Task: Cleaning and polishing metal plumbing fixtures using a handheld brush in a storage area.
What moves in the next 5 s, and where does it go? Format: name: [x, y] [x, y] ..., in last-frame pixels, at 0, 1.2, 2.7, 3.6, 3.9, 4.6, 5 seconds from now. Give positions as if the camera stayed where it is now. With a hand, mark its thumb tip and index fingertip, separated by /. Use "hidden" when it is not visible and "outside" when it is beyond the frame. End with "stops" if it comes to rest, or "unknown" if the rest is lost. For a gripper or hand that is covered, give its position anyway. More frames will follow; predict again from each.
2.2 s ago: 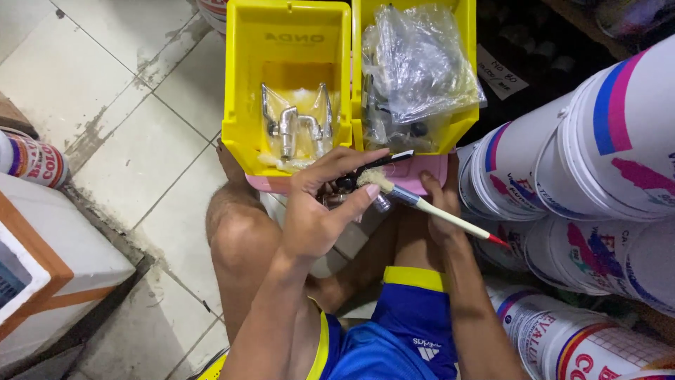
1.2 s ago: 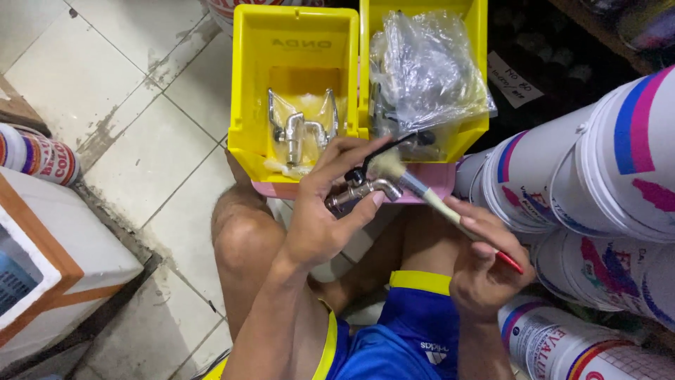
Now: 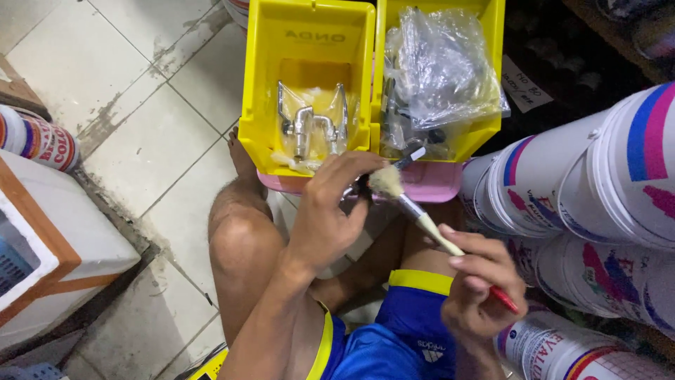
paintbrush with red-tipped cream handle: [435, 232] [475, 233] [466, 247] [436, 242] [417, 238] [429, 254] [441, 237]
chrome tap with black lever and orange dot: [364, 186] [394, 192] [407, 195] [383, 184] [379, 178] [387, 177] [384, 175]
left hand: [359, 205]/[381, 163] [388, 213]/[406, 173] [406, 216]/[418, 175] [380, 210]/[393, 168] [378, 212]/[390, 168] [385, 210]/[397, 171] [382, 200]/[389, 162]
right hand: [475, 280]/[459, 263] [512, 283]/[500, 254] [463, 282]/[468, 251] [437, 288]/[430, 263] [403, 273]/[397, 264] [422, 263]/[425, 234] [431, 251]/[438, 216]

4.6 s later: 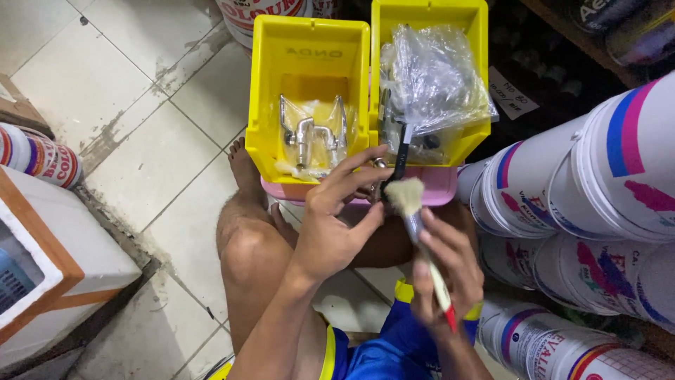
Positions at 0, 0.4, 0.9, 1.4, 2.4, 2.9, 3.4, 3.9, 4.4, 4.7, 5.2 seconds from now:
paintbrush with red-tipped cream handle: [426, 253] [436, 236] [412, 240] [432, 226] [423, 188] [431, 185] [414, 180] [419, 177] stops
chrome tap with black lever and orange dot: [384, 179] [381, 178] [359, 171] [360, 174] [310, 162] [310, 158] [309, 160] [321, 162] [332, 163] [357, 177] [348, 185]
left hand: [383, 211]/[393, 174] [380, 201]/[385, 165] [359, 196]/[356, 154] [361, 193]/[358, 155] [331, 170]/[325, 155] [321, 164]/[321, 140] [323, 167]/[324, 143] [334, 171]/[325, 142] [344, 172]/[331, 148] [372, 193]/[360, 165] [361, 195]/[348, 175]
right hand: [420, 262]/[421, 234] [427, 250]/[432, 216] [401, 254]/[399, 226] [423, 233]/[419, 204] [441, 183]/[427, 179] [427, 183]/[474, 172] [420, 184]/[462, 171] [388, 213]/[404, 179] [369, 222]/[389, 180] [378, 214]/[404, 157] [433, 156]/[439, 133]

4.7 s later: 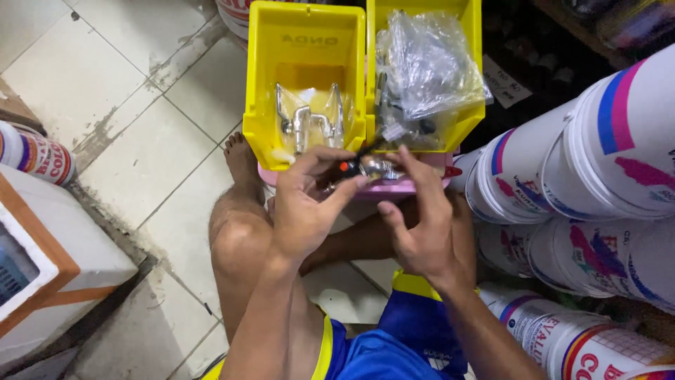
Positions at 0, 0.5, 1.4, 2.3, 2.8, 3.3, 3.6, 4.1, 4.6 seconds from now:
chrome tap with black lever and orange dot: [354, 168] [346, 175] [359, 138] [335, 156] [391, 180] [381, 204] [381, 217] [458, 209] [489, 201]
clear plastic bag: [435, 65] [435, 65] [399, 129] [380, 141] [428, 150] [404, 150] [337, 138] [412, 198] [415, 186]
left hand: [368, 183]/[357, 156] [358, 185]/[346, 166] [374, 141]/[371, 120] [375, 145]/[365, 149] [434, 177]/[429, 150] [403, 166]/[392, 162] [320, 146]/[313, 100] [431, 215]/[416, 197] [402, 169]/[398, 119]
right hand: [375, 204]/[399, 148] [427, 147]/[433, 124] [401, 188]/[391, 164] [381, 227]/[380, 198] [394, 207]/[420, 178] [379, 221]/[393, 176] [383, 240]/[368, 204] [430, 215]/[433, 205] [437, 198]/[460, 198]

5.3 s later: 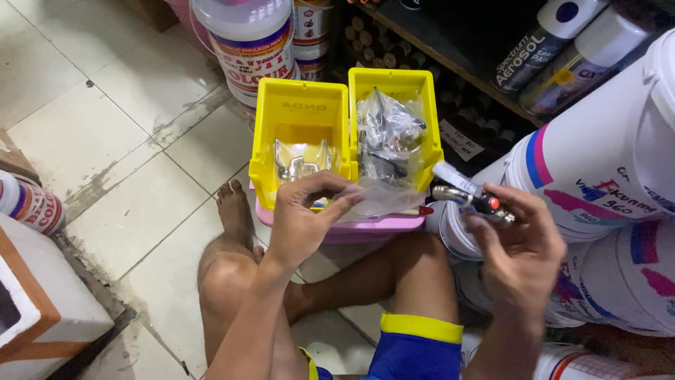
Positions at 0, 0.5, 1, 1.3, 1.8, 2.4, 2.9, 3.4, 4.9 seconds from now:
chrome tap with black lever and orange dot: [477, 201] [458, 193] [431, 191] [417, 194] [386, 196] [379, 185] [386, 203] [399, 210] [387, 204]
clear plastic bag: [378, 198] [368, 204] [375, 211] [376, 226] [376, 235] [375, 224] [382, 196] [388, 201] [379, 187]
left hand: [360, 202]/[359, 193] [363, 206]/[368, 191] [365, 210]/[367, 187] [374, 215]/[375, 192] [372, 213]/[376, 185] [363, 197]/[360, 168] [355, 196]/[357, 181] [386, 224]/[390, 200] [381, 206]/[376, 193]
right hand: [471, 221]/[493, 188] [468, 218]/[459, 172] [438, 211]/[436, 179] [427, 218]/[423, 184] [396, 211]/[394, 162] [431, 192]/[426, 178] [435, 184]/[440, 176] [444, 167]/[454, 156] [406, 198]/[417, 186]

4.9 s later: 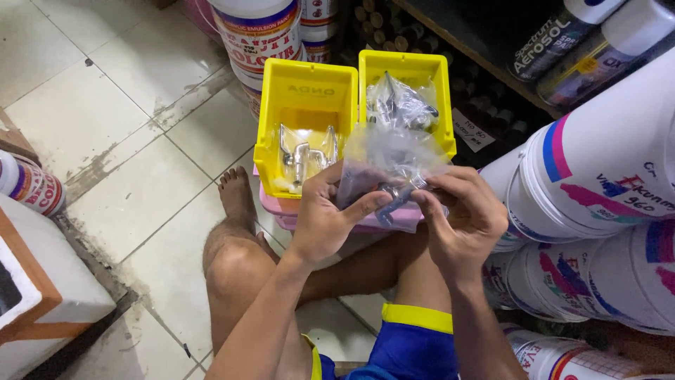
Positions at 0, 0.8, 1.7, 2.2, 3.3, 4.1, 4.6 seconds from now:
chrome tap with black lever and orange dot: [397, 195] [388, 205] [389, 201] [385, 199] [378, 198] [365, 193] [355, 138]
clear plastic bag: [388, 177] [390, 204] [385, 202] [381, 200] [374, 201] [363, 193] [349, 137]
left hand: [390, 197]/[384, 183] [390, 220]/[387, 169] [380, 212]/[379, 175] [378, 210]/[376, 176] [366, 200]/[374, 188] [384, 204]/[376, 171] [208, 137]/[209, 126]
right hand: [416, 189]/[428, 177] [409, 180]/[393, 164] [426, 204]/[422, 192] [416, 213]/[419, 196] [389, 202]/[390, 189] [387, 192]/[388, 180] [366, 156]/[377, 129]

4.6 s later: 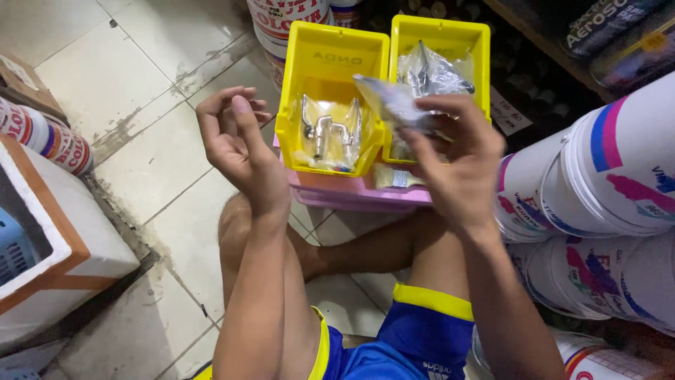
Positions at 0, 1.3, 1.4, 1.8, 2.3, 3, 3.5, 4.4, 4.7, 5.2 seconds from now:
chrome tap with black lever and orange dot: [403, 108] [328, 124] stops
clear plastic bag: [399, 106] [336, 124] stops
left hand: [237, 100]/[238, 88] [301, 154]/[304, 152] [301, 153]/[302, 150] [339, 166]/[337, 163] [341, 158]/[343, 158] [373, 138]/[367, 127] [401, 154]/[402, 110] [394, 140]/[398, 96] [396, 141]/[388, 107] [418, 148]/[413, 112]
right hand: [403, 131]/[419, 102] [454, 131]/[449, 111] [447, 146]/[440, 121] [435, 146]/[438, 123] [432, 144]/[435, 121] [431, 136]/[434, 122] [427, 117]/[427, 92] [428, 107]/[428, 86] [431, 105]/[430, 90] [477, 88]/[475, 75]

